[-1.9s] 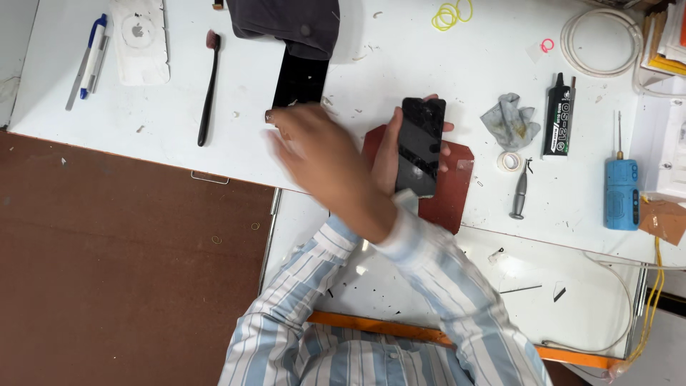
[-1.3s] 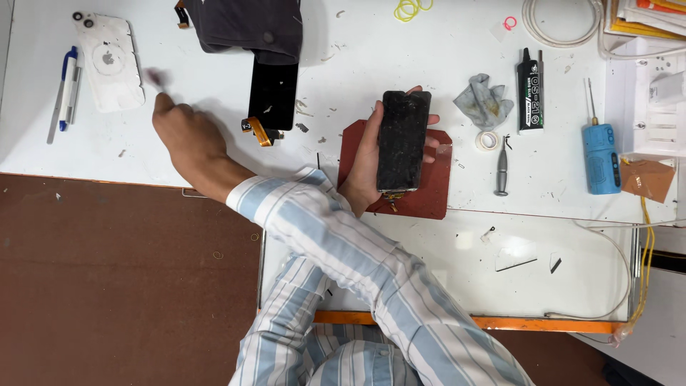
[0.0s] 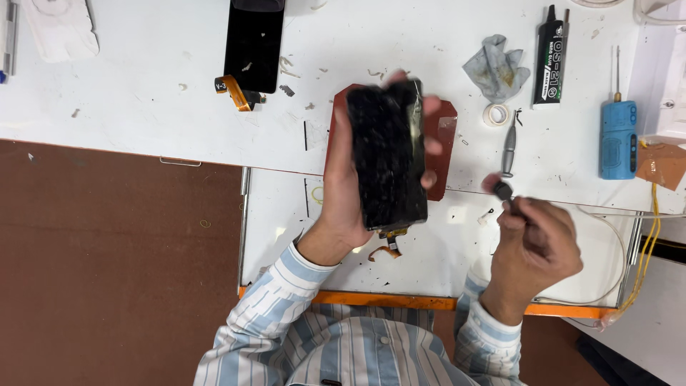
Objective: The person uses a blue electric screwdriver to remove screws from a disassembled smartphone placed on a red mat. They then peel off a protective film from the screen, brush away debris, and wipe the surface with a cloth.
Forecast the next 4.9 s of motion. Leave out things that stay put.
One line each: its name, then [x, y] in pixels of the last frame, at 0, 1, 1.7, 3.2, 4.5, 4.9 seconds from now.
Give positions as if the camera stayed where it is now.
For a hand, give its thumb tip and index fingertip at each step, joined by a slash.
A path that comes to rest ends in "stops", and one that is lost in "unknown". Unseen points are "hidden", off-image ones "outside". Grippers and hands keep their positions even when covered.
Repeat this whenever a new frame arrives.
black phone display assembly with loose layers and flex cable: [388, 157] [372, 134] [361, 115] [346, 117] [359, 129] [370, 129]
black toothbrush with pink bristles: [522, 214] [478, 226] [470, 204] [427, 222] [471, 182] [435, 214]
left hand: [337, 110]/[399, 77] [306, 105]/[366, 56] [290, 98]/[344, 37] [268, 134]/[297, 53] [294, 117]/[329, 56] [306, 107]/[350, 54]
right hand: [509, 207]/[518, 205] [480, 222]/[485, 219] [474, 215]/[478, 202] [421, 222]/[430, 206] [472, 189]/[480, 171] [440, 216]/[447, 201]

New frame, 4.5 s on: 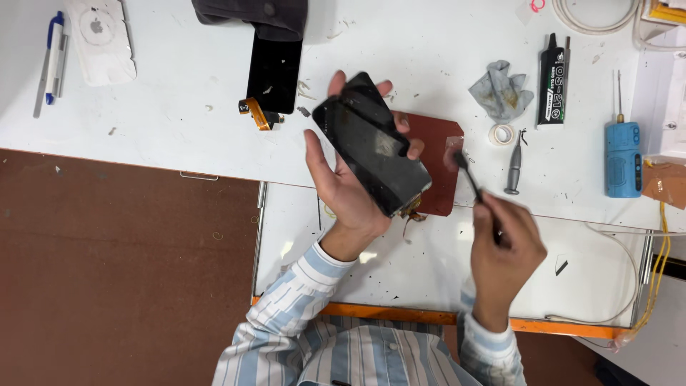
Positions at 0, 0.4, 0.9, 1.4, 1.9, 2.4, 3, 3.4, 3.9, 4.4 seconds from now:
black phone display assembly with loose layers and flex cable: [371, 147] [381, 148] [391, 170] [409, 190] [398, 166] [391, 168] stops
black toothbrush with pink bristles: [479, 198] [444, 229] [454, 232] [484, 180] [449, 196] [426, 203] [404, 204] [433, 179] [434, 181] [392, 218]
left hand: [310, 135]/[344, 81] [321, 127]/[364, 79] [343, 131]/[391, 100] [409, 145]/[437, 151] [405, 154]/[402, 120] [379, 201]/[358, 146] [378, 205]/[357, 152] [382, 206]/[355, 148] [366, 211]/[339, 151] [367, 213]/[338, 144]
right hand: [480, 205]/[487, 188] [449, 231]/[455, 216] [436, 228]/[437, 217] [480, 189]/[487, 174] [450, 214]/[452, 189] [434, 207]/[423, 185] [421, 198]/[413, 182] [433, 189]/[426, 168] [422, 198]/[418, 179] [391, 227]/[383, 209]

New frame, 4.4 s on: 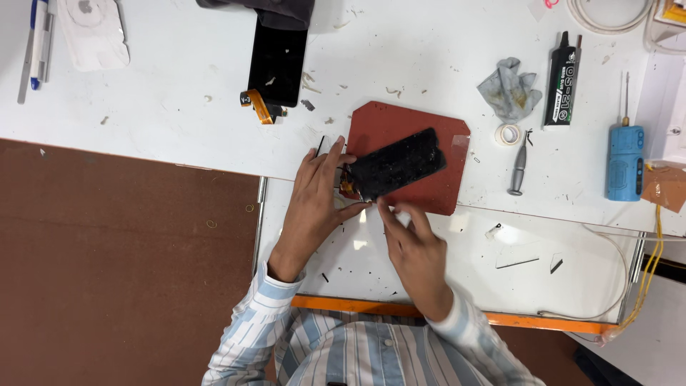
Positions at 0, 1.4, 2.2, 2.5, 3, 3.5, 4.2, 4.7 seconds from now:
black toothbrush with pink bristles: [392, 213] [407, 219] [445, 190] [431, 190] [445, 198] [452, 201] [445, 181] [454, 195]
left hand: [367, 208]/[340, 138] [369, 211]/[349, 136] [367, 210]/[347, 139] [367, 210]/[346, 139] [368, 210]/[345, 141] [364, 210]/[343, 142] [374, 208]/[358, 150] [376, 210]/[359, 154]
right hand: [391, 222]/[383, 204] [410, 230]/[402, 205] [429, 205]/[426, 187] [427, 211]/[420, 189] [435, 218]/[431, 195] [439, 220]/[437, 197] [452, 204]/[447, 178] [451, 200]/[446, 177]

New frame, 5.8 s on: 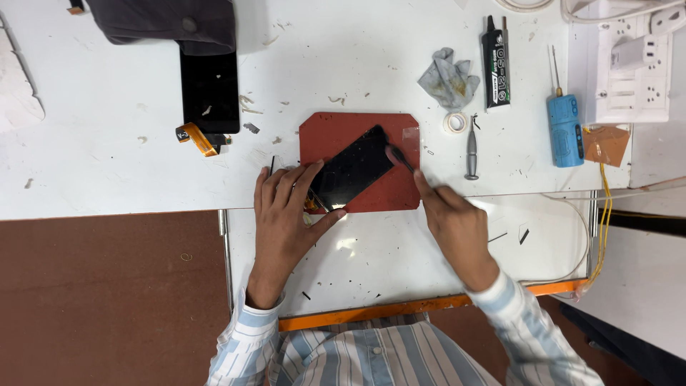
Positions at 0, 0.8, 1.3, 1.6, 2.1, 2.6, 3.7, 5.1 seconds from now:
black toothbrush with pink bristles: [423, 183] [422, 233] [421, 247] [423, 227] [410, 242] [390, 208] [378, 198] [386, 195]
left hand: [345, 217]/[319, 165] [392, 208]/[395, 176] [395, 213]/[394, 202] [331, 149]/[327, 176] [363, 220]/[360, 194] [335, 203]/[301, 148] [333, 196]/[302, 140] [331, 193]/[303, 142]
right hand: [425, 191]/[415, 168] [424, 222]/[405, 204] [412, 230]/[393, 216] [404, 222]/[400, 196] [394, 235]/[388, 212] [384, 201]/[378, 178] [382, 201]/[367, 180] [400, 201]/[384, 179]

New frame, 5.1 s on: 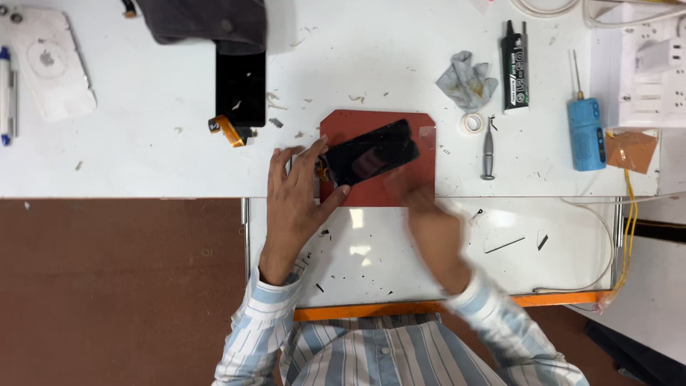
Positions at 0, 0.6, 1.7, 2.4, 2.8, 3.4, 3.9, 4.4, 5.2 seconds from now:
black toothbrush with pink bristles: [401, 186] [437, 183] [424, 99] [429, 40] stops
blue electric screwdriver: [586, 131] [586, 131] [586, 131] [590, 127] [598, 183] [417, 257] [421, 257] [418, 256] [398, 295]
left hand: [348, 190]/[324, 139] [332, 196]/[323, 144] [345, 184]/[331, 151] [351, 196]/[351, 175] [376, 214]/[376, 187] [379, 219]/[380, 190] [381, 223]/[388, 195] [382, 223]/[383, 192] [356, 237]/[366, 235]
right hand: [416, 201]/[401, 179] [426, 205]/[418, 183] [422, 116]/[410, 83] [568, 129]/[607, 116] [578, 166]/[595, 152] [421, 235]/[393, 238] [423, 237]/[395, 237] [423, 237]/[394, 235] [411, 289]/[371, 276]

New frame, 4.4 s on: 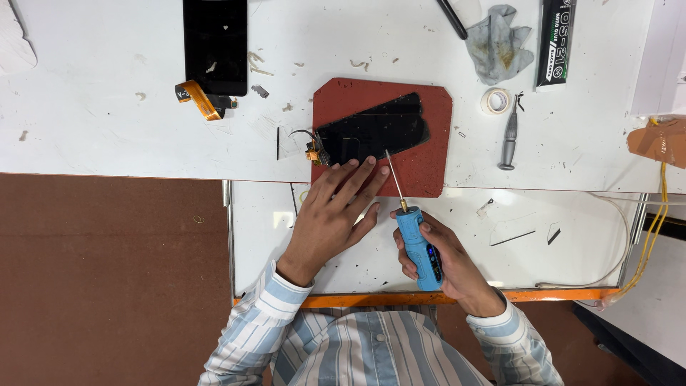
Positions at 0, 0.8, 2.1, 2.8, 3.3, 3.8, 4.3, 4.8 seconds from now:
blue electric screwdriver: [417, 246] [392, 287] [408, 247] [408, 248] [409, 248] stops
left hand: [380, 207]/[384, 174] [349, 227]/[361, 225] [220, 178]/[205, 160] [380, 203]/[379, 170] [374, 206]/[382, 174] [365, 211]/[376, 181] [368, 209]/[376, 178] [368, 216]/[380, 179]
right hand: [425, 223]/[393, 218] [407, 281]/[365, 262] [414, 222]/[381, 210] [415, 223]/[382, 216] [417, 223]/[381, 216] stops

